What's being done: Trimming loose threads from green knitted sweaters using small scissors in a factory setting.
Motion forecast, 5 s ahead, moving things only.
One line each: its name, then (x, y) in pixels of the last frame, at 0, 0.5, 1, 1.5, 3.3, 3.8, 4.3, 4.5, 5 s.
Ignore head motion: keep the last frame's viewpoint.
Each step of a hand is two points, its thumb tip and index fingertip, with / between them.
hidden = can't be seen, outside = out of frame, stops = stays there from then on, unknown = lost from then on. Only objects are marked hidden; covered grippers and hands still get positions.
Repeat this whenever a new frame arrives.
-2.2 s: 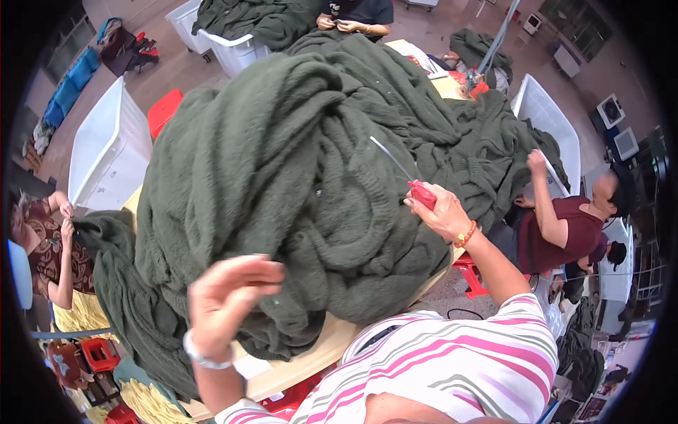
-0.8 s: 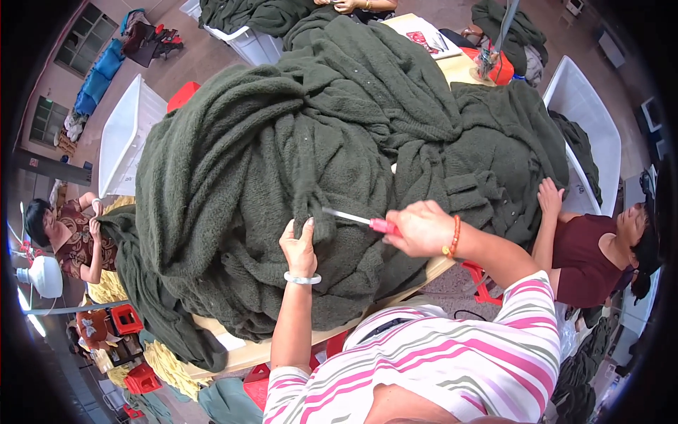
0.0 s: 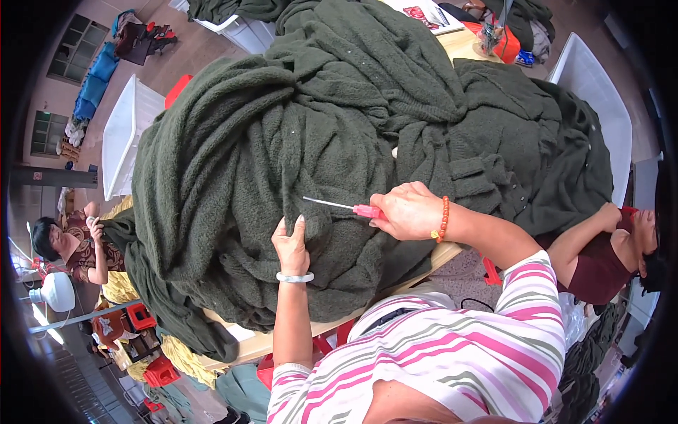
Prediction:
red-handled tool with metal shaft: (356, 209) (366, 180) (357, 173) (356, 153) (391, 179) (366, 196) (417, 196) (437, 200) (440, 216)
green knitted cardigan: (312, 191) (324, 177) (324, 171) (327, 169) (302, 213) (331, 276) stops
green knitted cardigan: (207, 132) (207, 132) (207, 132) (207, 132) (207, 132) (288, 141) (306, 113) (294, 118) (270, 136)
left hand: (300, 217)/(296, 207) (302, 151)/(278, 138) (296, 157)/(296, 158) (303, 133)/(291, 117) (275, 260)/(267, 256) (442, 287)/(445, 277) (270, 157)/(260, 134) (190, 131)/(197, 112) (176, 258)/(151, 244)
right hand: (377, 224)/(386, 211) (383, 198)/(391, 189) (375, 191)/(384, 183) (372, 171)/(380, 164) (391, 204)/(411, 205) (385, 240)/(391, 233) (420, 241)/(423, 236) (437, 241)/(438, 234) (451, 255)/(457, 239)

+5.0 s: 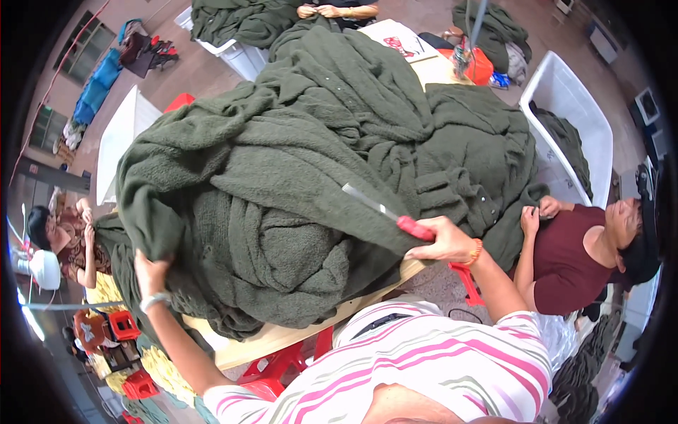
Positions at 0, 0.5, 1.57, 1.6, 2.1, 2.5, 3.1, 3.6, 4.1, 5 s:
red-handled tool with metal shaft: (398, 220) (366, 293) (381, 233) (383, 232) (378, 230) (382, 236) (354, 235) (330, 229) (338, 259) (348, 263)
green knitted cardigan: (254, 154) (275, 168) (272, 190) (273, 191) (274, 189) (277, 187) (278, 181) (275, 177) (276, 179) (283, 178)
left hand: (159, 253)/(137, 238) (312, 199)/(295, 187) (273, 235)/(273, 220) (273, 237)/(274, 222) (299, 223)/(285, 218) (253, 240)/(252, 227) (262, 207)/(263, 201) (278, 213)/(276, 204) (274, 216)/(271, 209) (290, 236)/(289, 233)
right hand: (410, 257)/(416, 242) (381, 310)/(377, 293) (389, 251)/(393, 240) (391, 248)/(395, 237) (386, 247)/(391, 236) (383, 250)/(390, 240) (359, 250)/(361, 239) (343, 245)/(353, 234) (356, 269)/(361, 258) (364, 276)/(370, 263)

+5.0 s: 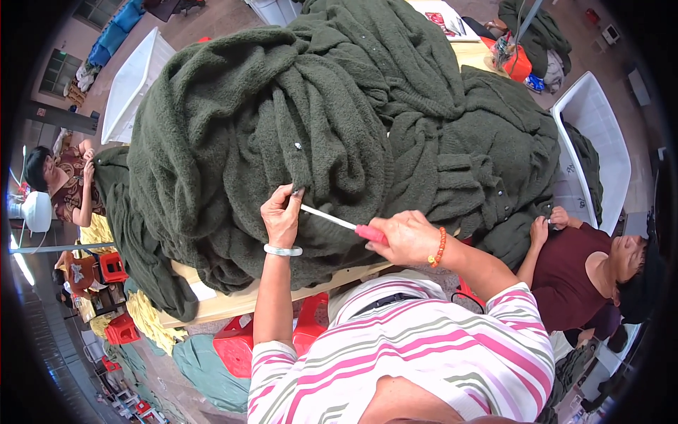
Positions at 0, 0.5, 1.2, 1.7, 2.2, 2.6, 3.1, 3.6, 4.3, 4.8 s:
red-handled tool with metal shaft: (357, 228) (385, 230) (380, 245) (393, 156) (390, 154) (372, 188) (381, 136) (303, 184) (301, 167) (334, 161)
green knitted cardigan: (297, 132) (300, 147) (301, 150) (310, 142) (303, 137) (296, 125) (170, 229) (111, 389) (224, 142) (238, 111)
left hand: (299, 189)/(299, 186) (317, 225)/(316, 222) (312, 237)/(318, 223) (341, 260)/(336, 229) (335, 216)/(340, 191) (342, 200)/(350, 180) (77, 212)/(65, 198) unknown
right hand: (372, 244)/(380, 232) (395, 243)/(400, 232) (396, 261)/(400, 251) (385, 177)/(387, 179) (385, 189)/(379, 185) (379, 225)/(363, 210) (377, 168)/(374, 166) (308, 211)/(305, 206) (286, 185)/(296, 182) (319, 183)/(343, 197)

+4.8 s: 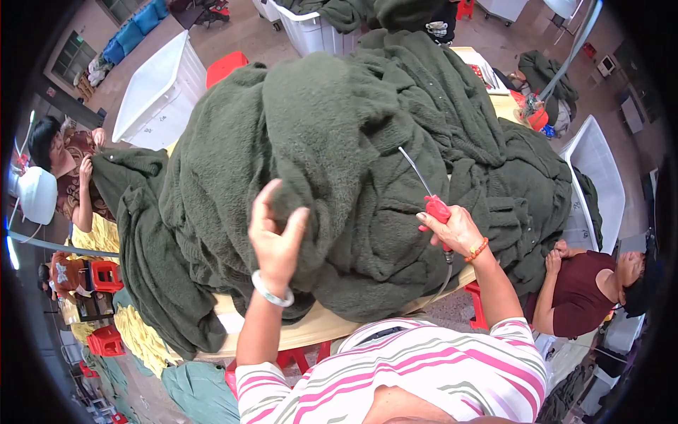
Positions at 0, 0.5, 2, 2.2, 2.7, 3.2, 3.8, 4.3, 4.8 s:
red-handled tool with metal shaft: (431, 197) (447, 207) (448, 257) (449, 262) (447, 267) (440, 258) (445, 252) (447, 272) (440, 272)
green knitted cardigan: (323, 132) (453, 100) stops
green knitted cardigan: (233, 170) (353, 193) (372, 170) (382, 166) (390, 166) (385, 163) (384, 159) (388, 168) (386, 170)
left hand: (313, 216)/(289, 186) (410, 269)/(396, 252) (417, 215)/(407, 202) (426, 216)/(420, 204) (436, 205)/(432, 202) (429, 204)/(426, 206) (426, 204)/(423, 203) (420, 227)/(417, 228) (417, 225)/(418, 228)
right hand: (421, 216)/(433, 230) (451, 225)/(448, 211) (452, 275)/(459, 269) (449, 279)/(456, 274) (444, 282)/(452, 279) (440, 275)/(447, 274) (441, 271)/(447, 271) (445, 291)/(451, 288) (437, 291)/(445, 290)

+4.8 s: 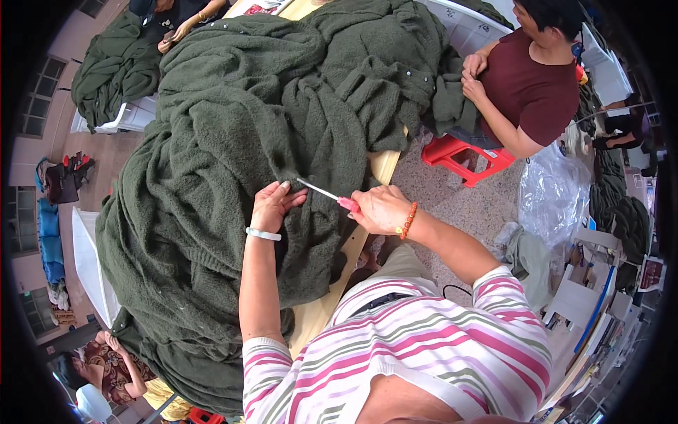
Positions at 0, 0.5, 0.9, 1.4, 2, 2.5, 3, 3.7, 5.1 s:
red-handled tool with metal shaft: (339, 199) (357, 207) (353, 230) (353, 233) (346, 178) (351, 143) (357, 123) (348, 128) (315, 169)
green knitted cardigan: (238, 164) (241, 176) (242, 179) (248, 177) (229, 181) (230, 177) (237, 167) (223, 148) (226, 175)
left hand: (286, 182)/(290, 183) (300, 217)/(296, 219) (293, 214)/(297, 212) (291, 212)/(294, 216) (207, 231)/(195, 231) (173, 239)/(174, 237) (259, 242)/(258, 226) (256, 157)/(236, 140) (261, 190)/(251, 186)
right hand: (352, 217)/(361, 208) (368, 222)/(366, 208) (367, 241)/(371, 231) (369, 245)/(374, 235) (354, 191)/(351, 177) (361, 151)/(356, 142) (366, 134)/(361, 126) (360, 137)/(356, 128) (333, 171)/(337, 162)

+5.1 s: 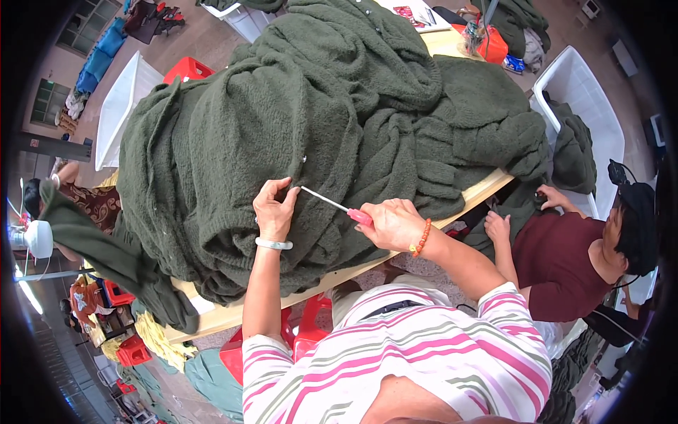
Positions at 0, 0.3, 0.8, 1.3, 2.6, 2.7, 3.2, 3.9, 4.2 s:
red-handled tool with metal shaft: (349, 211) (348, 217) (346, 218) (357, 221) (336, 232) (335, 236) (335, 243) (360, 260) hidden
green knitted cardigan: (275, 154) (271, 156) (275, 152) (274, 158) (275, 160) (276, 160) (279, 161) (271, 165) (290, 167)
left hand: (294, 188)/(289, 179) (293, 191)/(285, 176) (290, 195)/(285, 177) (273, 222)/(266, 204) (273, 219)/(275, 210) (273, 219)/(275, 210) (271, 222)/(271, 214) (224, 240)/(220, 234) (327, 309)/(320, 302)
right hand: (360, 225)/(370, 219) (362, 230)/(371, 223) (361, 232)/(366, 222) (365, 234)/(370, 223) (348, 248)/(358, 239) (348, 249)/(358, 239) (349, 254)/(356, 243) (376, 268)/(379, 260) (344, 246)/(345, 237)

